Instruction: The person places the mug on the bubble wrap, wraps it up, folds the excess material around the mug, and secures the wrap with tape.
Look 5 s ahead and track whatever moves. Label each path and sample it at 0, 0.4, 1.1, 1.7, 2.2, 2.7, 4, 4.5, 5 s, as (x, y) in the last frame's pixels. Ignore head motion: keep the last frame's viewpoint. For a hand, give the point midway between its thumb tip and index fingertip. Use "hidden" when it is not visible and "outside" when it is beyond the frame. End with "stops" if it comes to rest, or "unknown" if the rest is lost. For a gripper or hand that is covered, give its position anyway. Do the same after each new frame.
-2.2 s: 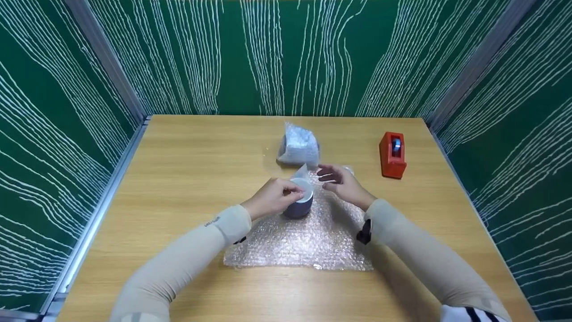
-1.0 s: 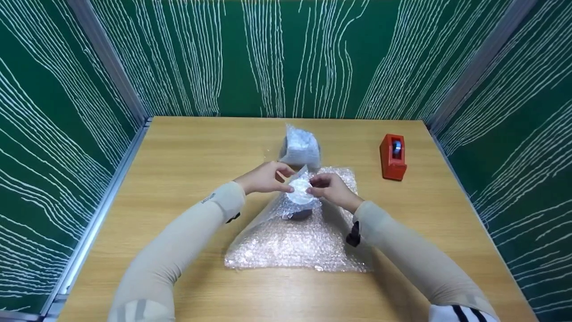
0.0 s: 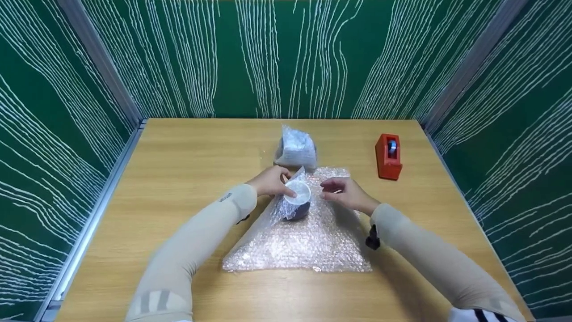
bubble wrap sheet: (301, 227) (302, 227) (304, 227) (303, 227) (299, 222) (290, 218) (282, 217) stops
left hand: (306, 188) (304, 187) (302, 186) (303, 187) (302, 187) (302, 187) (300, 174) (296, 180) (288, 180)
right hand: (333, 189) (347, 211) (368, 232) (363, 236) (356, 215) (345, 197) (315, 174) (308, 175) (309, 177)

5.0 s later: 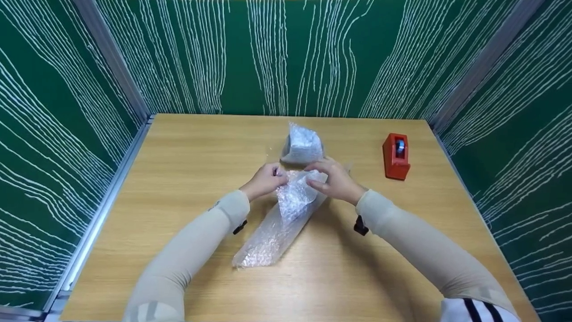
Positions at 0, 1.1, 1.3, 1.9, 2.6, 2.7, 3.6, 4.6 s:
dark mug with white interior: (299, 197) (298, 196) (298, 197) (301, 197) (310, 199) stops
bubble wrap sheet: (287, 215) (287, 213) (288, 213) (291, 214) (301, 217) stops
left hand: (295, 177) (306, 178) (308, 180) (309, 185) (315, 185) (317, 185) stops
right hand: (316, 175) (313, 201) (315, 203) (323, 208) (334, 184) (335, 182) (328, 179) (341, 170)

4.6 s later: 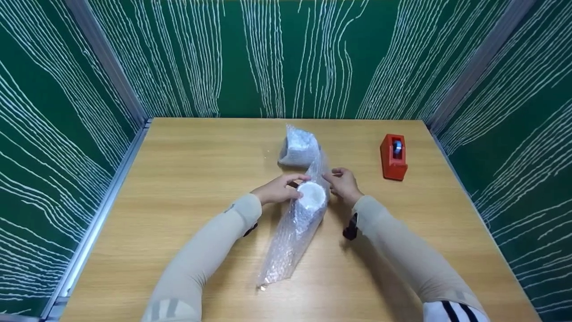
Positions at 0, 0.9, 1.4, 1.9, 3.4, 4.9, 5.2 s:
dark mug with white interior: (311, 200) (310, 201) (311, 201) (311, 200) (312, 200) (298, 187) (299, 186)
left hand: (318, 185) (318, 185) (319, 185) (318, 185) (319, 191) (305, 185) (304, 188)
right hand: (338, 171) (333, 169) (330, 172) (328, 180) (330, 185) (309, 167) (313, 177)

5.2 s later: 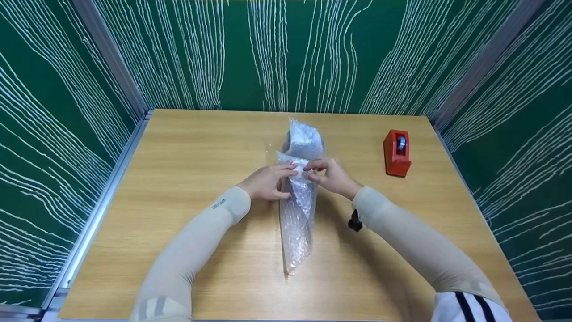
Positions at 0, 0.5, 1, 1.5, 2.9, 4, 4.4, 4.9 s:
bubble wrap sheet: (299, 206) (299, 205) (302, 200) (302, 198) (300, 199) (300, 196) (301, 186) (299, 182)
right hand: (316, 172) (322, 184) (319, 182) (318, 178) (325, 216) (321, 215) (322, 199) (323, 191)

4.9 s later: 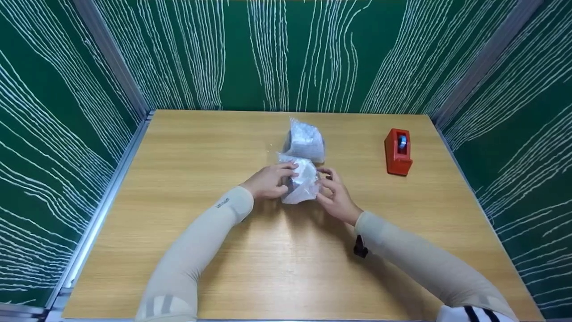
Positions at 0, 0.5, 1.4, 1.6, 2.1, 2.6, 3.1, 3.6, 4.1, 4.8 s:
left hand: (304, 179) (307, 188) (310, 179) (310, 173) (306, 162) (310, 165) (311, 163) (315, 173) stops
right hand: (324, 190) (322, 183) (322, 180) (322, 179) (322, 178) (323, 178) (324, 172) (322, 175) (333, 173) (366, 155)

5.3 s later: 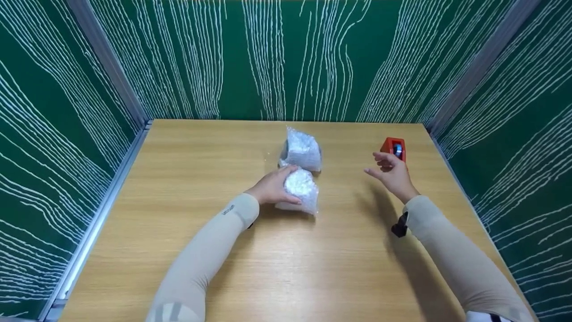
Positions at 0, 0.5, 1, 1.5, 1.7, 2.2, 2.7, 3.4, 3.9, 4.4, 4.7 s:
strip of clear tape: hidden hidden hidden hidden hidden (398, 161) (398, 160) (398, 162) (401, 168) (401, 173) (400, 178)
right hand: (381, 158) (396, 157) (407, 156) (408, 157) (408, 157) (407, 160) (409, 160) (412, 161) (416, 169) (414, 179) (417, 182)

